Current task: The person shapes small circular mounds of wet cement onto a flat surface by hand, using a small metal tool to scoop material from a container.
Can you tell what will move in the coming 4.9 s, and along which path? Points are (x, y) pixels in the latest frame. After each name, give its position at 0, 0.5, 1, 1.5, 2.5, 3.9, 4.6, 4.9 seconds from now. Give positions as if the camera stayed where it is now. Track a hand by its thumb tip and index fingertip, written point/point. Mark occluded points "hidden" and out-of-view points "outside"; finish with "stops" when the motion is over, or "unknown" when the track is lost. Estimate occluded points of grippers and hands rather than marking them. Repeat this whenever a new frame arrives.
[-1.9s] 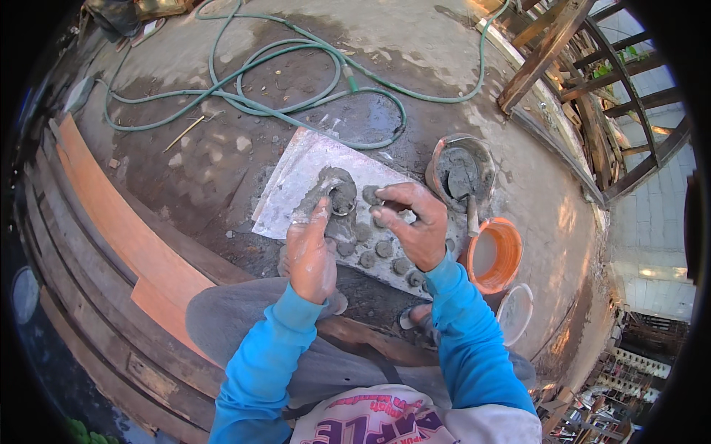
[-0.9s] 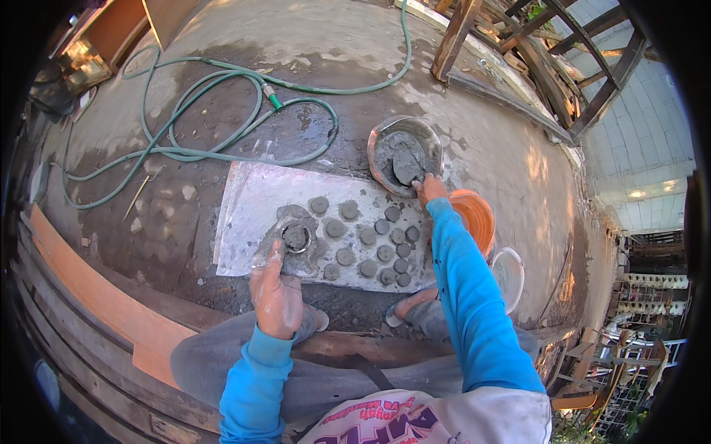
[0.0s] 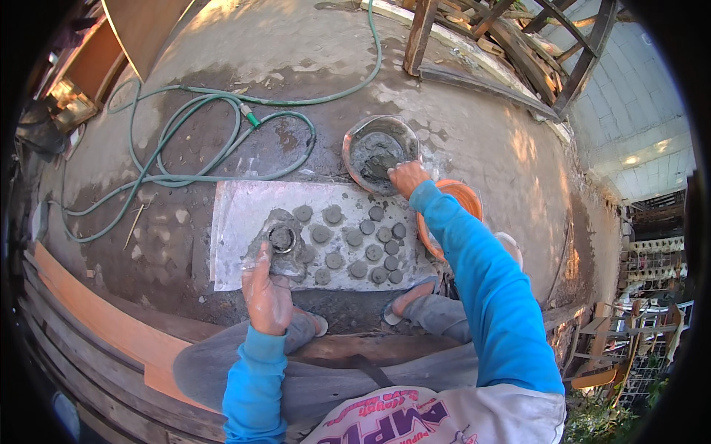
metal trowel with wooden handle: (381, 168) (399, 184) (375, 265) (389, 264) (360, 297) (355, 303) (354, 312) (373, 321)
metal ring mold on a cement-smeared plate: (281, 239) (306, 247) (341, 271) (298, 270) (322, 277) (319, 276) (320, 268) (317, 263)
left hand: (264, 255)/(273, 237) (292, 255)/(303, 246) (324, 275)/(334, 260) (292, 278)/(302, 269) (304, 281)/(312, 265) (307, 292)/(315, 278) (303, 285)/(313, 266) (301, 283)/(311, 262)
right hand: (400, 178)/(402, 176) (433, 221)/(435, 206) (387, 307)/(397, 298) (410, 310)/(419, 297) (405, 324)/(412, 312) (394, 333)/(399, 324) (396, 342)/(403, 331) (418, 348)/(425, 339)

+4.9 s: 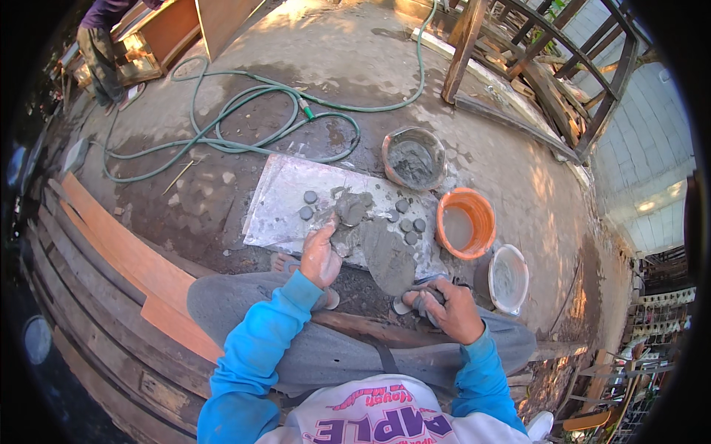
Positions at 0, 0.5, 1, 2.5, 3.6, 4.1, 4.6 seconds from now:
metal trowel with wooden handle: (390, 259) (407, 241) (407, 241) (401, 238) (404, 238) (406, 236) (395, 246)
metal ring mold on a cement-smeared plate: (351, 210) (359, 221) (356, 223) stops
left hand: (334, 223)/(345, 210) (341, 227)/(351, 217) (343, 227)/(355, 219) (345, 225)/(352, 235) (349, 227)/(355, 235) (343, 226)/(351, 222) (341, 233)/(347, 225)
right hand: (425, 296)/(432, 292) (445, 276)/(454, 264) (447, 273)/(458, 263) (439, 269)/(450, 262) (440, 271)/(450, 258) (451, 266)/(459, 256) (441, 274)/(448, 262)

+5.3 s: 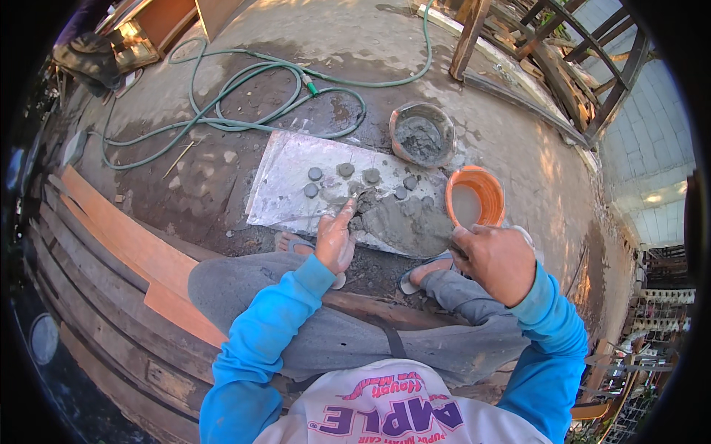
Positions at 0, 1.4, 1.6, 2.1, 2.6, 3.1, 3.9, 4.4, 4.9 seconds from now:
metal trowel with wooden handle: (410, 226) (429, 232) (419, 252) (416, 259) (450, 239) (405, 272) (445, 240) (466, 226) (433, 236)
metal ring mold on a cement-smeared plate: (364, 205) (370, 216) (377, 223) (386, 231) (391, 238) (387, 234) (373, 230) stops
left hand: (349, 208)/(356, 199) (355, 213)/(364, 206) (362, 220)/(374, 212) (373, 231)/(384, 222) (375, 235)/(385, 227) (372, 232)/(383, 227) (360, 228)/(369, 224) stops
right hand: (461, 258)/(468, 248) (465, 271)/(468, 263) (454, 289)/(448, 295) (455, 290)/(458, 282) (479, 275)/(483, 270) (434, 300)/(436, 300) (467, 274)/(469, 271) (486, 268)/(487, 268) (460, 267)/(457, 269)

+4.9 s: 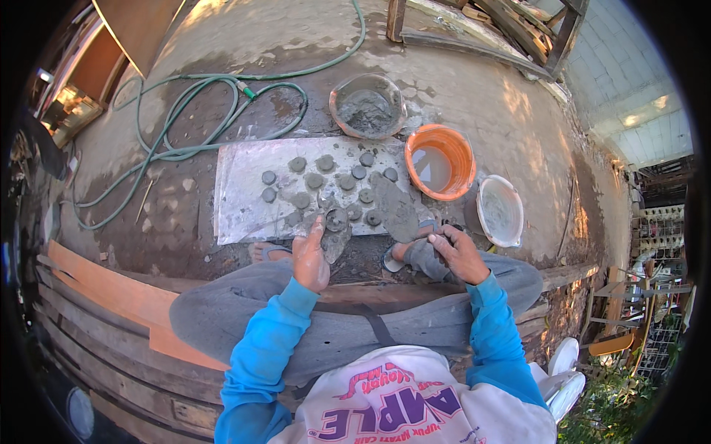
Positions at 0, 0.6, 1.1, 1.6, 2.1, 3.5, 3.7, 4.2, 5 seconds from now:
metal trowel with wooden handle: (397, 211) (410, 161) (419, 204) (418, 205) (414, 207) (394, 191) (389, 197) (382, 124) (353, 107)
metal ring mold on a cement-smeared plate: (336, 220) (337, 213) (340, 210) (342, 211) (333, 209) (301, 200) (281, 192) (285, 190) (280, 187)
left hand: (319, 225)/(327, 216) (315, 222)/(326, 205) (323, 218)/(332, 203) (324, 218)/(334, 206) (316, 216)/(324, 206) (289, 212)/(294, 199) (266, 208)/(271, 194) (268, 204)/(274, 190) (265, 200)/(270, 193)
right hand: (433, 237)/(432, 239) (435, 182)/(444, 177) (429, 228)/(437, 222) (427, 225)/(434, 222) (426, 226)/(431, 221) (432, 230)/(439, 217) (426, 226)/(432, 217) (406, 142)/(406, 131) (337, 190)/(337, 187)

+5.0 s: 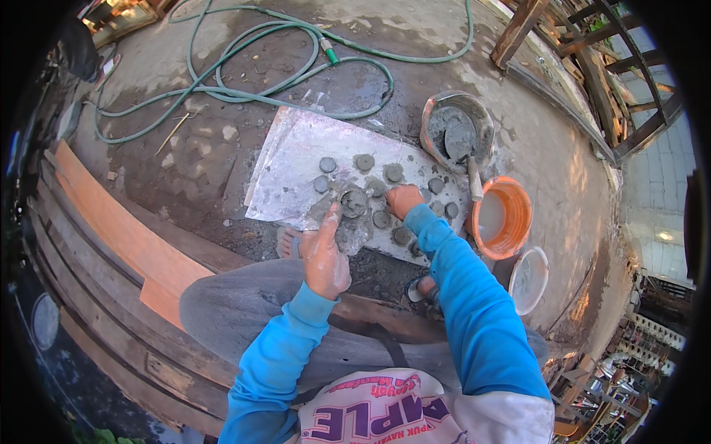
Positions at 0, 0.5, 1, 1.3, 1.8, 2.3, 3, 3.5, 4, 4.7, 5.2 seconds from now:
metal trowel with wooden handle: (460, 142) (460, 142) (460, 142) (460, 142) (460, 142) (469, 134) (464, 150) (455, 138) (475, 147) (444, 243) (488, 238)
metal ring mold on a cement-smeared plate: (353, 203) (375, 218) (383, 220) (389, 221) (383, 223) (379, 224) (381, 220) (375, 220) (381, 217) (403, 249) (398, 234)
left hand: (333, 215)/(338, 202) (360, 222)/(370, 211) (368, 226)/(380, 213) (377, 226)/(385, 211) (370, 224)/(370, 210) (373, 225)/(372, 210) (369, 220)/(372, 206) (365, 221)/(365, 207) (365, 221)/(369, 207) (387, 249)/(400, 232) (372, 246)/(384, 223)
right hand: (394, 204)/(394, 200) (388, 230)/(388, 216) (395, 227)/(395, 214) (400, 227)/(404, 209) (471, 162)/(485, 161) (488, 162)/(491, 159) (488, 171)/(486, 168) (475, 154)/(474, 156) (504, 175)/(504, 162) (462, 276)/(468, 270) (488, 289)/(498, 281)

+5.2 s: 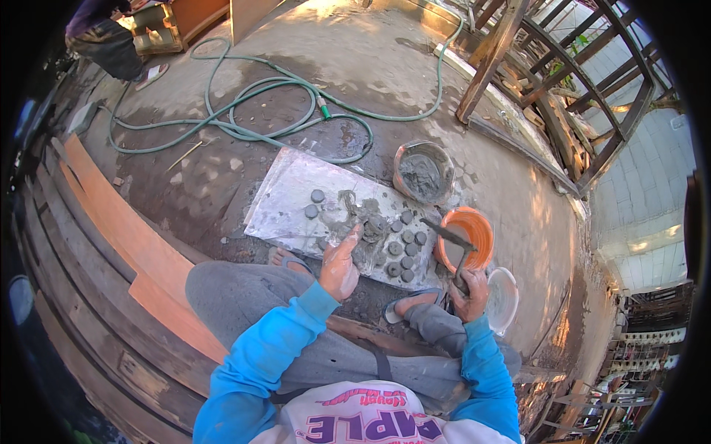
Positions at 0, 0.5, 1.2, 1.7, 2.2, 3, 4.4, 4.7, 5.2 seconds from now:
metal trowel with wooden handle: (448, 235) (390, 268) (394, 273) (401, 250) (392, 247) (433, 181) (430, 178) (430, 178) (420, 182)
metal ring mold on a cement-smeared plate: (374, 230) (370, 235) (373, 237) (374, 246) (369, 242) (366, 237) (379, 242) (369, 240) (364, 237)
left hand: (354, 236)/(363, 224) (352, 239)/(357, 228) (352, 241)/(361, 231) (356, 242)/(369, 232) (351, 241)/(363, 231) (342, 238)/(356, 228) (350, 243)/(366, 233) (345, 240)/(363, 228) (340, 237)/(354, 227)
right hand: (455, 282)/(462, 272) (426, 308)/(430, 298) (425, 312)/(433, 302) (429, 290)/(438, 285) (428, 287)/(435, 278) (432, 206)/(441, 199) (383, 258)/(398, 232) (383, 257)/(392, 237) (426, 196)/(441, 190)

